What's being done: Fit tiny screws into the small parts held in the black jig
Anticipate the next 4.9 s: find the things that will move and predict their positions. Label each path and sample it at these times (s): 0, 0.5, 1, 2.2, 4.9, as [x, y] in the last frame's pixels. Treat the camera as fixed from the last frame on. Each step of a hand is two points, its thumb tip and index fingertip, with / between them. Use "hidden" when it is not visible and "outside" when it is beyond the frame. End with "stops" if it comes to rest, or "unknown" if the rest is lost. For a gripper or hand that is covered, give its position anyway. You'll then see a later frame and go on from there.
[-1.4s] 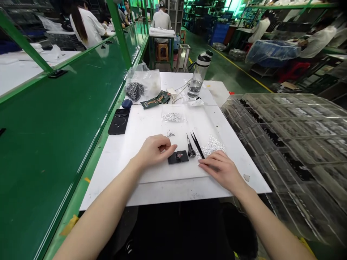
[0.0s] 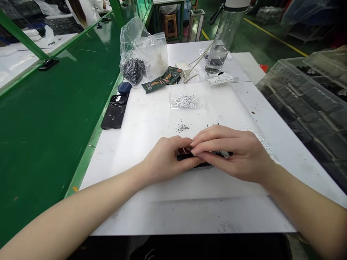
small white plastic part: [197, 152] [197, 158] [200, 165] hidden hidden
left hand: [203, 160]/[202, 156] [202, 166]/[204, 159] [205, 172]/[203, 171] unknown
right hand: [204, 157]/[195, 157] [204, 161]/[206, 160] [206, 168]/[210, 166] [143, 194]/[137, 194] [166, 184]/[158, 182]

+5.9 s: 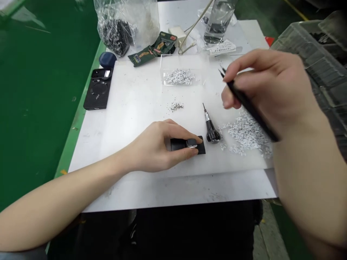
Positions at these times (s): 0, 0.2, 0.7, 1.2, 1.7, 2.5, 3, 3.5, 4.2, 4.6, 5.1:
black tweezers: [253, 59] [261, 44] [222, 94] [217, 98] [218, 100] [216, 99] [214, 100] [214, 99] [213, 100] stops
black jig: [188, 146] [187, 147] [184, 151] [184, 142] [184, 141] [187, 142] [188, 143] [189, 135] [189, 135] [189, 135] [187, 143]
small white plastic part: [192, 147] [194, 150] [194, 154] [190, 150] [190, 147] [190, 147] [190, 147] [190, 147] [190, 147] hidden hidden
left hand: [198, 153]/[207, 146] [199, 154]/[208, 147] [201, 160]/[204, 160] [194, 149]/[203, 139] [191, 149]/[202, 138] [167, 160]/[191, 138] [168, 158]/[193, 138] [178, 155]/[206, 137] [175, 161]/[180, 175] [182, 146]/[198, 145] [185, 149]/[194, 151]

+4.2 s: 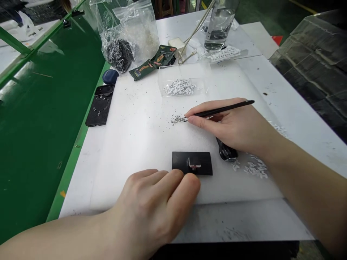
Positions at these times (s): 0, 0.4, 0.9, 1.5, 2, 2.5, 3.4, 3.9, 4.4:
black tweezers: [220, 110] [220, 110] [219, 113] [220, 113] [222, 112] [230, 106] [239, 124] [235, 128] [236, 118]
left hand: [178, 188]/[184, 206] [184, 171]/[203, 172] [188, 174]/[200, 179] [188, 171]/[200, 177] [190, 173]/[183, 168] [193, 172]/[207, 157] [192, 165]/[202, 168] [192, 166]/[195, 176] [192, 166]/[199, 170]
right hand: [192, 118]/[187, 120] [191, 118]/[186, 118] [191, 120]/[188, 120] [191, 121]/[188, 121] [191, 120]/[188, 119] [192, 119]/[189, 118] [207, 152]/[201, 152] [206, 153]/[197, 152] [205, 145]/[200, 148]

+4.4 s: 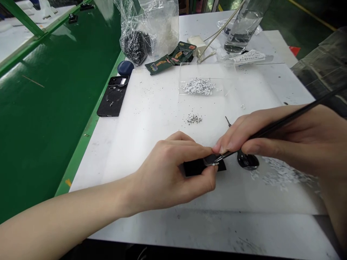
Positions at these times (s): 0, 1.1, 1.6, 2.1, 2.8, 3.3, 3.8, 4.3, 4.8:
black tweezers: [282, 122] [286, 121] [286, 120] [293, 113] [246, 162] [247, 158] [261, 143] [282, 122] [276, 126]
black jig: [204, 164] [206, 164] [205, 163] [206, 162] [197, 154] [197, 153] [203, 158] [203, 161] [204, 161]
small white plastic part: [214, 164] [214, 163] [214, 164] [214, 163] [204, 151] [205, 152] [210, 159] [212, 161] [212, 161]
left hand: [214, 168]/[221, 174] [212, 167]/[219, 170] [212, 168]/[221, 172] [211, 166]/[226, 163] [204, 157]/[214, 150] [206, 157]/[216, 153] [208, 163]/[223, 157] [211, 164]/[215, 172] [213, 165]/[215, 175]
right hand: [234, 148]/[229, 150] [238, 154]/[230, 152] [238, 152]/[230, 152] [245, 153]/[238, 154] [232, 201]/[221, 199] [230, 198]/[219, 196] unknown

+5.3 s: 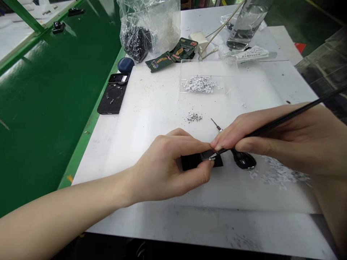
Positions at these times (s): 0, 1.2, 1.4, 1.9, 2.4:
black tweezers: [278, 122] [279, 131] [283, 97] [255, 110] [259, 109]
left hand: [212, 163]/[211, 174] [211, 164]/[213, 175] [210, 165]/[219, 164] [208, 164]/[218, 169] [209, 163]/[221, 159]
right hand: [228, 147]/[224, 147] [232, 152]/[230, 151] [230, 114]/[224, 115] [212, 119]/[208, 118] [213, 119]/[209, 118]

